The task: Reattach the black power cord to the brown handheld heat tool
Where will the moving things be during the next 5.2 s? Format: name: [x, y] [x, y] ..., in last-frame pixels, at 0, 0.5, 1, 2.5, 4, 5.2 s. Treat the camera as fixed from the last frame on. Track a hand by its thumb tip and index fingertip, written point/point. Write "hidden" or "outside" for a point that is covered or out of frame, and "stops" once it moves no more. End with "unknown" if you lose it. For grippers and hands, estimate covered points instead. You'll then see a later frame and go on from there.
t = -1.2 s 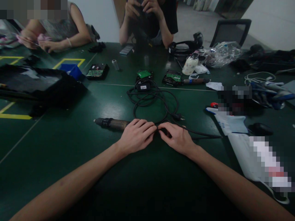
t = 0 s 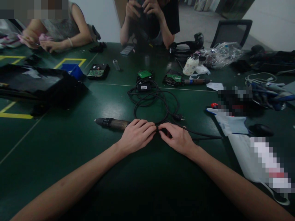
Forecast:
brown handheld heat tool: [123, 126] [125, 125] [124, 125] [123, 125] [117, 129] [26, 134]
black power cord with adapter: [165, 113] [166, 113] [165, 113] [165, 113] [166, 111] [147, 115]
left hand: [154, 133]/[156, 128] [154, 133]/[156, 128] [155, 133]/[156, 128] [154, 133]/[156, 128] [140, 125]/[142, 122] [67, 119]/[64, 117]
right hand: [161, 132]/[159, 129] [161, 132]/[159, 129] [161, 132]/[159, 129] [161, 132]/[158, 129] [165, 132]/[157, 123] [172, 128]/[167, 119]

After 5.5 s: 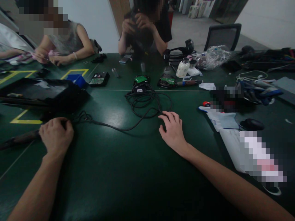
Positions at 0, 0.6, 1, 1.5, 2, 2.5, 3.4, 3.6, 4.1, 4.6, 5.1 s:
brown handheld heat tool: [35, 135] [32, 136] [32, 136] [32, 136] [32, 136] [32, 136] [72, 139] [90, 142] [129, 143] [128, 138] [124, 136]
black power cord with adapter: [144, 117] [142, 115] [142, 115] [137, 107] [148, 117] [147, 119] [144, 118] [145, 119] [150, 119] [165, 114] [167, 111]
left hand: [71, 122]/[65, 120] [117, 137]/[122, 134] [107, 137]/[116, 132] [101, 101]/[104, 102] [127, 134]/[130, 132] [121, 142]/[129, 135] [103, 151]/[105, 143] [122, 162]/[125, 153] [149, 176]/[150, 168] [145, 170]/[149, 156] [144, 171]/[146, 152]

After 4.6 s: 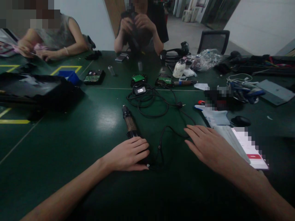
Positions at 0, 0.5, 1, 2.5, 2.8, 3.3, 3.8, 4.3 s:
brown handheld heat tool: [133, 134] [129, 132] [130, 131] [110, 125] [109, 126] [116, 127] [119, 122] [118, 125]
left hand: [146, 166]/[149, 153] [145, 168]/[147, 150] [154, 171]/[149, 151] [142, 129]/[142, 125] [143, 133]/[142, 129] [147, 143]/[151, 135] [148, 138]/[149, 133] [147, 139]/[149, 134]
right hand: [188, 140]/[184, 131] [167, 157]/[174, 158] [173, 143]/[175, 151] [156, 151]/[148, 155] [151, 150]/[147, 149] [157, 144]/[156, 144] [153, 142]/[154, 142] [155, 142]/[155, 140]

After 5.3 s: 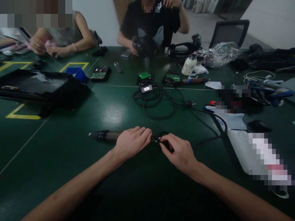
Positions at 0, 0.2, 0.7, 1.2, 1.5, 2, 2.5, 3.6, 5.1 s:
left hand: [151, 135]/[148, 134] [152, 138]/[149, 136] [151, 143]/[153, 137] stops

